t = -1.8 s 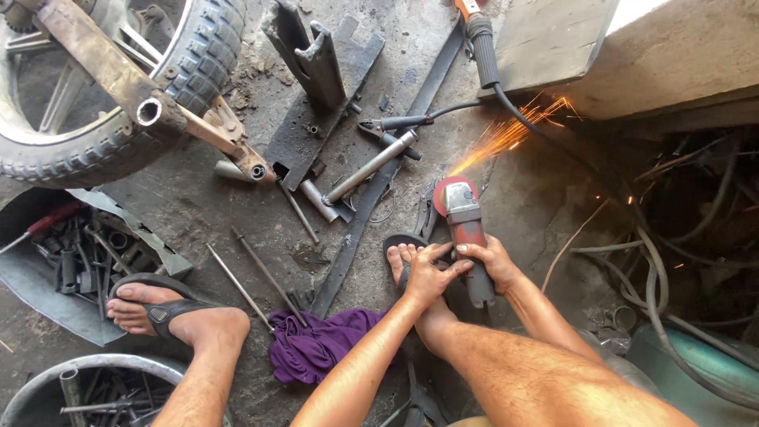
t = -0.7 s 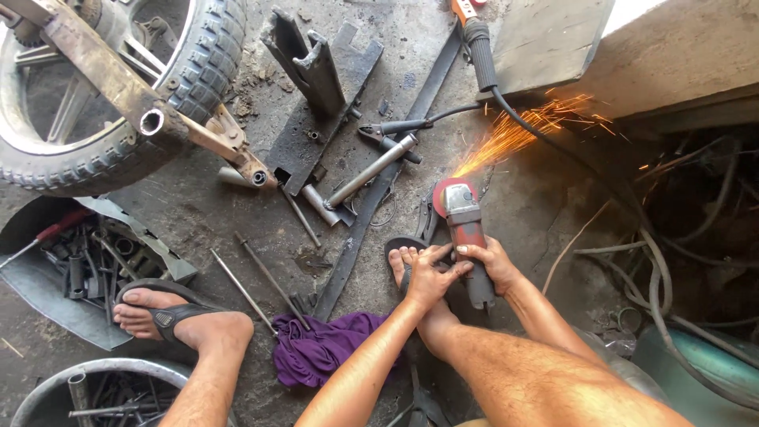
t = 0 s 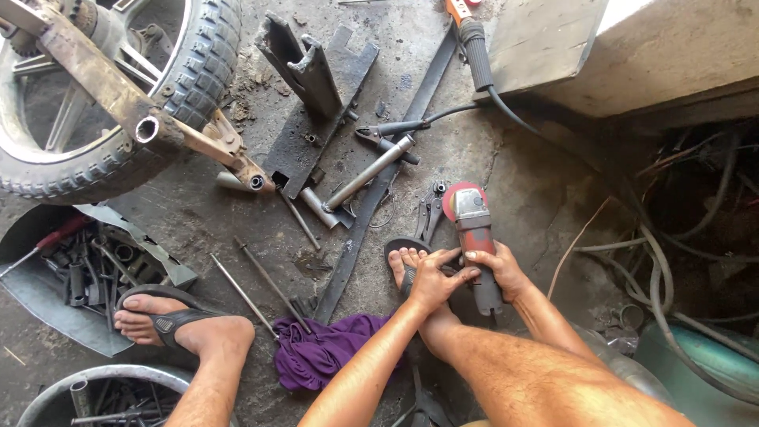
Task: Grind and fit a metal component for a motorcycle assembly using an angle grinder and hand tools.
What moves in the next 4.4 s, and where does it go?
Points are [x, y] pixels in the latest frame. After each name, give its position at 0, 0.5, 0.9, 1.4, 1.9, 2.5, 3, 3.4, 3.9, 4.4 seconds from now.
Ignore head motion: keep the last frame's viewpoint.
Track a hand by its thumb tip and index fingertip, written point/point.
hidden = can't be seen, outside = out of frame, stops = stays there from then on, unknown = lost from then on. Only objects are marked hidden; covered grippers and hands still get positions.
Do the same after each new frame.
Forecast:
red angle grinder: [476, 238] [470, 234] [469, 234] [467, 232] [484, 236] [497, 221] [499, 222] [506, 214] stops
T-shaped steel hammer: [362, 179] [362, 179] [362, 179] [362, 179] [362, 179] [362, 179] [362, 179] [362, 179] [351, 196] [530, 236]
short steel punch rod: [301, 222] [301, 222] [301, 222] [301, 222] [301, 222] [301, 222] [289, 215] [278, 237] [243, 251] [412, 180]
left hand: [473, 273]/[460, 253] [469, 264]/[456, 244] [470, 264]/[458, 244] [470, 262]/[457, 242] [493, 311]/[482, 280] [410, 247]/[409, 243] [296, 214]/[287, 217] [284, 236]/[276, 235] [243, 247]/[237, 249] [427, 182]/[426, 176]
right hand: [468, 254]/[472, 249] [461, 246]/[466, 241] [461, 247]/[464, 241] [463, 244]/[466, 237] [481, 247]/[487, 241] [488, 240]/[510, 226] [487, 239]/[521, 219] [391, 212]/[384, 201] [368, 219]/[367, 198] [506, 254]/[509, 267]

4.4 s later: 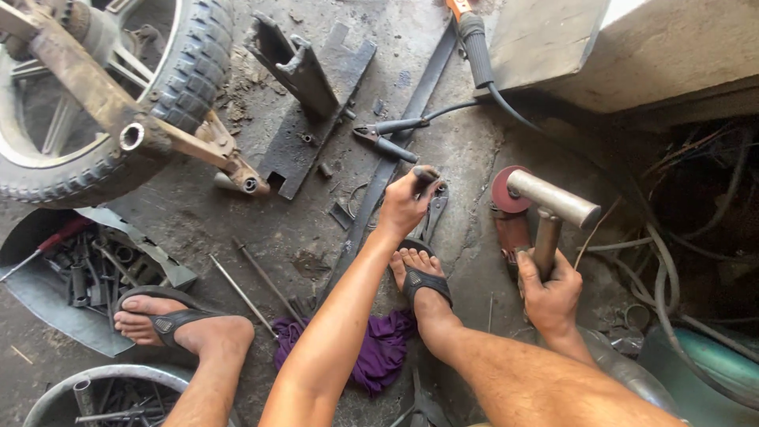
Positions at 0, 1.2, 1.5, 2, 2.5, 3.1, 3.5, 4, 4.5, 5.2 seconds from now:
T-shaped steel hammer: [547, 235] [512, 218] [503, 215] [501, 209] [521, 212] [500, 249] [555, 240] [502, 222] [476, 265] [456, 230]
short steel punch rod: [422, 180] [460, 187] [459, 186] [456, 183] [453, 181] [457, 185] [465, 187] [406, 198] [352, 208] [348, 229]
long silver axle bolt: [243, 295] [243, 295] [243, 295] [243, 295] [243, 295] [243, 295] [243, 295] [243, 295] [243, 295] [228, 273]
left hand: [438, 181]/[436, 175] [450, 190]/[460, 182] [451, 186]/[458, 176] [447, 189]/[449, 186] [441, 183]/[455, 174] [451, 188]/[456, 177] [450, 188]/[459, 180] [442, 187]/[454, 179] [362, 221]/[350, 208] [237, 271]/[223, 276]
right hand: [521, 254]/[524, 268] [510, 248]/[521, 245] [507, 250]/[523, 250] [507, 249]/[518, 244] [512, 242]/[516, 249] [491, 280]/[509, 273] [534, 243]/[547, 272] [504, 249]/[519, 256] [469, 299]/[480, 293] [443, 245]/[450, 235]

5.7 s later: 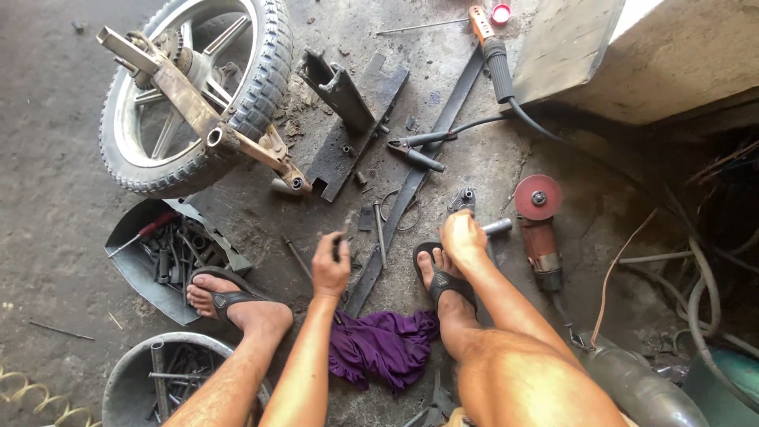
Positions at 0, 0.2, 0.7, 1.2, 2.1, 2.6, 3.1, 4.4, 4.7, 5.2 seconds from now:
locking pliers with clamped bushing: [461, 206] [462, 207] [451, 178] [477, 193] [498, 198] [494, 199] [487, 203] [481, 208] [477, 207] [527, 201]
long silver axle bolt: [339, 242] [378, 237] [366, 198] [415, 170] [410, 206] [404, 219] [415, 222] [425, 229] [423, 222] [431, 196]
left hand: [343, 243]/[344, 238] [382, 240]/[381, 233] [363, 203]/[365, 195] [405, 206]/[399, 202] [429, 223]/[428, 212] [427, 228]/[429, 227] [430, 234]/[434, 233] [445, 247]/[436, 242] [444, 241]/[440, 235] [402, 226]/[404, 229]
right hand: [442, 230]/[473, 218] [439, 225]/[457, 228] [426, 191]/[449, 183] [447, 231]/[466, 222] [478, 231]/[490, 217] [482, 245]/[481, 216] [477, 252]/[473, 218] [487, 273]/[461, 246] [488, 273]/[467, 238] [510, 265]/[515, 229]

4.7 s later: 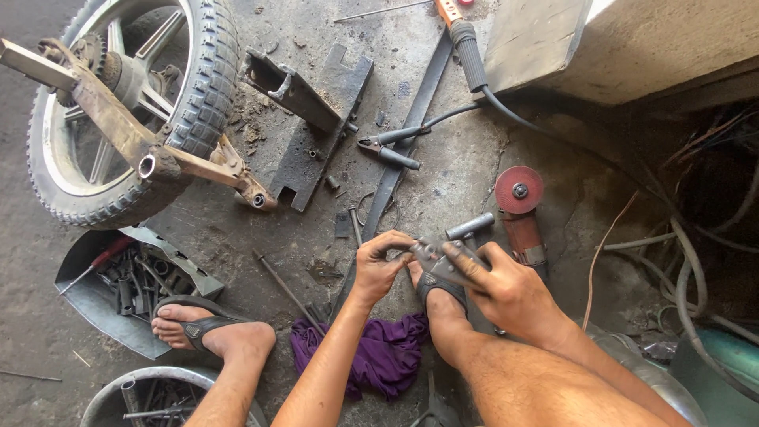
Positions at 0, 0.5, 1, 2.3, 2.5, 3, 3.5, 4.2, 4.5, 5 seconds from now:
locking pliers with clamped bushing: [451, 267] [508, 251] [515, 252] [536, 248] [537, 248] [527, 255] [513, 263] [507, 267] [508, 267] [486, 253]
long silver axle bolt: [395, 254] [397, 242] [397, 244] [426, 238] [433, 235] [420, 240] [421, 261] [430, 269] [436, 276] [388, 266]
left hand: [422, 253]/[417, 247] [374, 249]/[377, 250] [368, 252]/[355, 264] [384, 238]/[384, 262] [399, 266]/[387, 218] [401, 278]/[389, 247] [406, 294]/[399, 273] [413, 309]/[412, 288] [425, 313]/[430, 291] [358, 323]/[344, 300]
right hand: [470, 286]/[446, 254] [492, 276]/[496, 235] [500, 279]/[506, 266] [517, 279]/[529, 233] [519, 277]/[529, 235] [517, 279]/[519, 263] [512, 294]/[493, 271] [512, 301]/[491, 275] [512, 301]/[490, 274] [486, 286]/[471, 264]

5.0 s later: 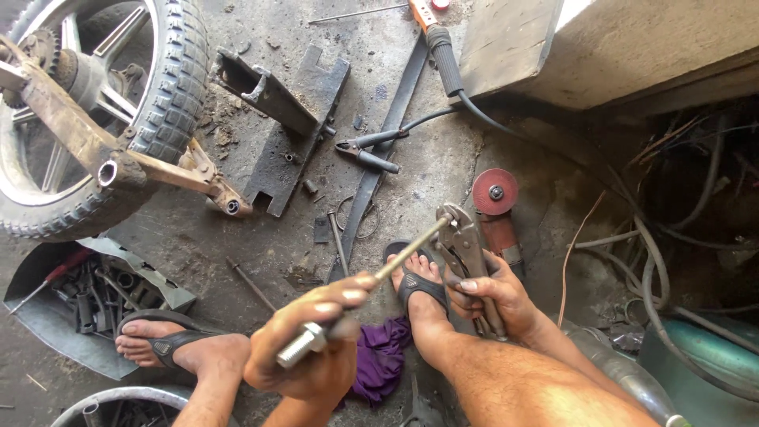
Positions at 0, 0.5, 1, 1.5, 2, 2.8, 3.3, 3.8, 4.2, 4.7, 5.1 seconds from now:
locking pliers with clamped bushing: [467, 255] [447, 246] [431, 253] [428, 247] [445, 248] [446, 242] [436, 246] [475, 241] [469, 256] [455, 259] [441, 265]
long silver axle bolt: [377, 276] [355, 265] [347, 257] [364, 268] [330, 243] [335, 240] [341, 279] [295, 286] [366, 283] [374, 278] [358, 249]
left hand: [349, 338]/[333, 314] [301, 329]/[296, 299] [299, 300]/[288, 279] [318, 342]/[308, 321] [217, 257]/[236, 247] [238, 247]/[252, 257] [200, 347]/[262, 333] [241, 325]/[260, 341] [395, 261]/[388, 279] [406, 255]/[395, 277] [405, 244]/[394, 209]
right hand: [468, 288]/[453, 267] [450, 278]/[439, 260] [430, 275]/[416, 255] [422, 270]/[416, 252] [434, 267]/[441, 235] [435, 259]/[434, 250] [425, 268]/[420, 254] [465, 262]/[452, 250] [461, 281]/[441, 247] [454, 281]/[427, 258] [445, 277]/[423, 277]

